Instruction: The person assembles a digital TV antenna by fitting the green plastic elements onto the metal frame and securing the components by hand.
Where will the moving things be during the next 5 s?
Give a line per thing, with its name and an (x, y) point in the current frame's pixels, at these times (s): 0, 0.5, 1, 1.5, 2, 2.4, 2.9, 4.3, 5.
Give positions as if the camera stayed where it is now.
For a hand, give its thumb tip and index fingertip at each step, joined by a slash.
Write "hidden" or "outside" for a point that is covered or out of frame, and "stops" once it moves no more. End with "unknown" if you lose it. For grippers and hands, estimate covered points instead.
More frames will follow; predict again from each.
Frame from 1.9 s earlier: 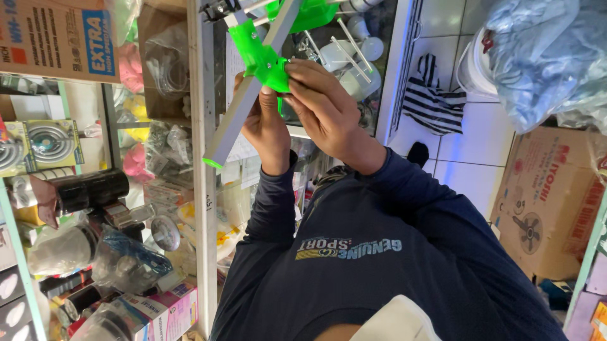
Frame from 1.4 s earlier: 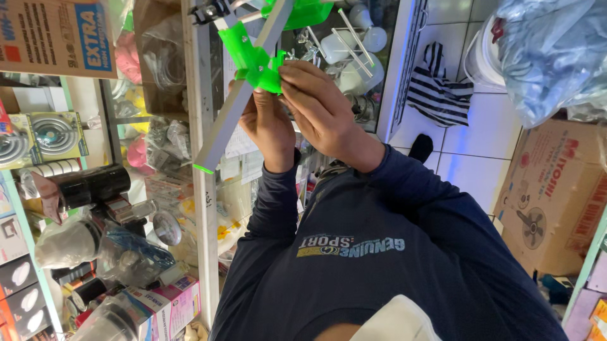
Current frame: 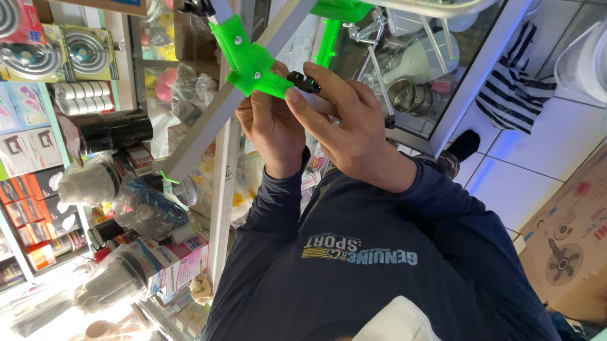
TV antenna with metal boom and green plastic brackets: (252, 64) (249, 63) (253, 70) (252, 74) (254, 77) (253, 76) (259, 73) (264, 72) (269, 78)
left hand: (260, 89)/(265, 75) (257, 84)/(257, 68) (263, 89)/(271, 79) (258, 91)/(265, 77) (257, 85)/(269, 81) (255, 89)/(255, 71) (272, 91)/(267, 75) (269, 88)/(276, 83) (270, 98)/(265, 74)
right hand: (310, 118)/(290, 92) (308, 113)/(289, 89) (309, 123)/(293, 97) (311, 120)/(293, 99) (316, 127)/(300, 102) (315, 122)/(300, 101) (319, 120)/(302, 98) (307, 108)/(297, 88) (321, 108)/(300, 81)

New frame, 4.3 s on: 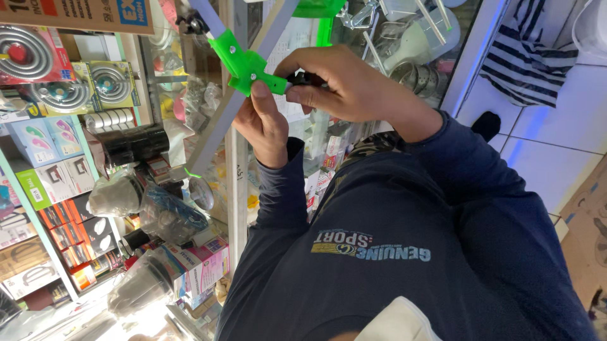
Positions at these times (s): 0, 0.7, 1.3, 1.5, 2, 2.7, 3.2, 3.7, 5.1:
left hand: (256, 83)/(265, 79) (257, 92)/(254, 71) (262, 90)/(247, 62) (259, 84)/(246, 65) (255, 86)/(246, 65) (259, 83)/(258, 66) (246, 92)/(249, 74) (261, 85)/(255, 70) (257, 77)/(257, 69)
right hand: (288, 97)/(279, 80) (301, 96)/(280, 73) (303, 95)/(284, 73) (302, 91)/(283, 69) (295, 92)/(279, 69) (299, 90)/(280, 68) (296, 90)/(278, 69) (299, 87)/(282, 66) (301, 84)/(286, 62)

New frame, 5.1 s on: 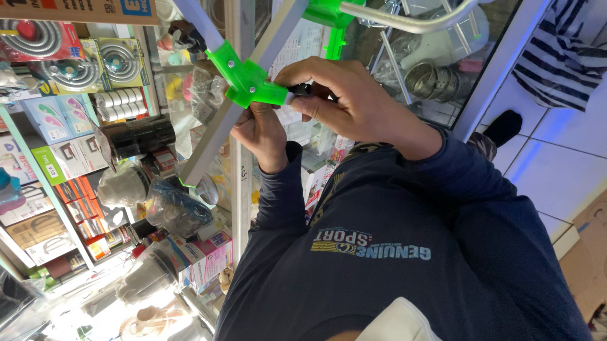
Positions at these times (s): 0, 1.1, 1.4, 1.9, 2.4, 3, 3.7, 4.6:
TV antenna with metal boom and green plastic brackets: (248, 81) (254, 78) (256, 77) (258, 76) (262, 79) (261, 78) (258, 78) (264, 77)
left hand: (255, 91)/(256, 82) (264, 91)/(250, 67) (265, 90)/(254, 71) (268, 90)/(259, 71) (270, 91)/(264, 77) (266, 90)/(263, 78) (267, 90)/(252, 67) (273, 91)/(266, 80)
right hand: (294, 105)/(279, 84) (300, 103)/(285, 84) stops

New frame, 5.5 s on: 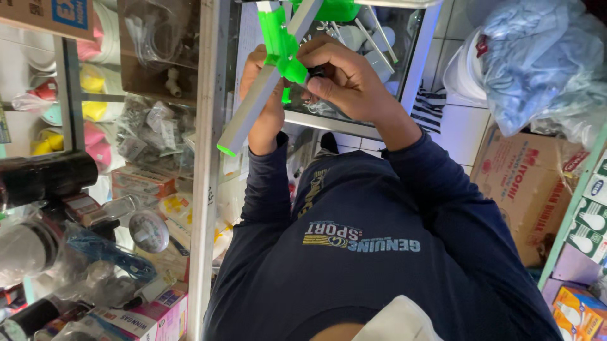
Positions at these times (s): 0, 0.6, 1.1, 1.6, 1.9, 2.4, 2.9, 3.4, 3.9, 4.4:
left hand: (281, 67)/(281, 62) (280, 67)/(282, 65) (275, 68)/(278, 53) (273, 63)/(279, 65) (271, 67)/(274, 62) (281, 73)/(269, 68) (275, 71)/(274, 68) (270, 72)/(277, 62) (268, 66)/(276, 57) (275, 63)/(276, 51)

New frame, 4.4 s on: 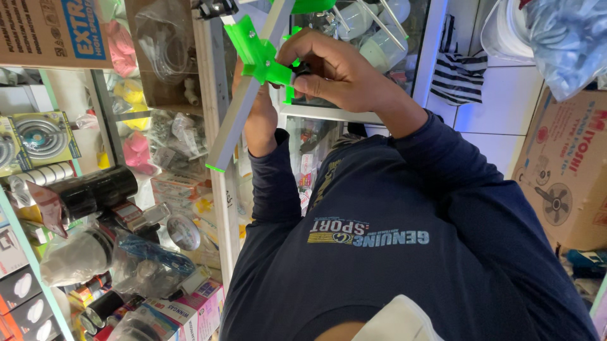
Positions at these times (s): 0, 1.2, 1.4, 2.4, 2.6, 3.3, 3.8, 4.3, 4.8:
TV antenna with metal boom and green plastic brackets: (260, 57) (259, 57) (260, 57) (264, 55) (263, 56) (225, 70) (200, 87) (196, 89) (219, 49)
left hand: (262, 66)/(263, 53) (263, 71)/(265, 57) (268, 76)/(259, 62) (271, 76)/(264, 65) (272, 75)/(261, 68) (261, 60)/(277, 56) (258, 65)/(265, 72) (240, 69)/(253, 65) (226, 64)/(253, 51)
right hand: (297, 84)/(281, 65) (298, 85)/(283, 67) (299, 83)/(284, 66) (300, 82)/(285, 66) (298, 82)/(284, 64) (293, 64)/(304, 67) (366, 82)/(365, 77) (320, 97)/(317, 96) (318, 96)/(317, 95)

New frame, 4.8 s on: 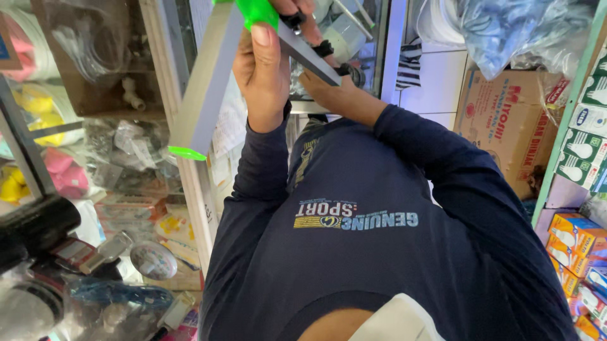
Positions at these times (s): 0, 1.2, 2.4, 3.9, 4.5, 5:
TV antenna with metal boom and green plastic brackets: (249, 13) (270, 3) outside outside outside outside
left hand: (261, 33)/(290, 16) (289, 53)/(312, 27) (267, 34)/(291, 3) outside outside outside
right hand: (313, 80)/(312, 79) (308, 86)/(305, 83) (446, 24)/(450, 24) outside outside outside

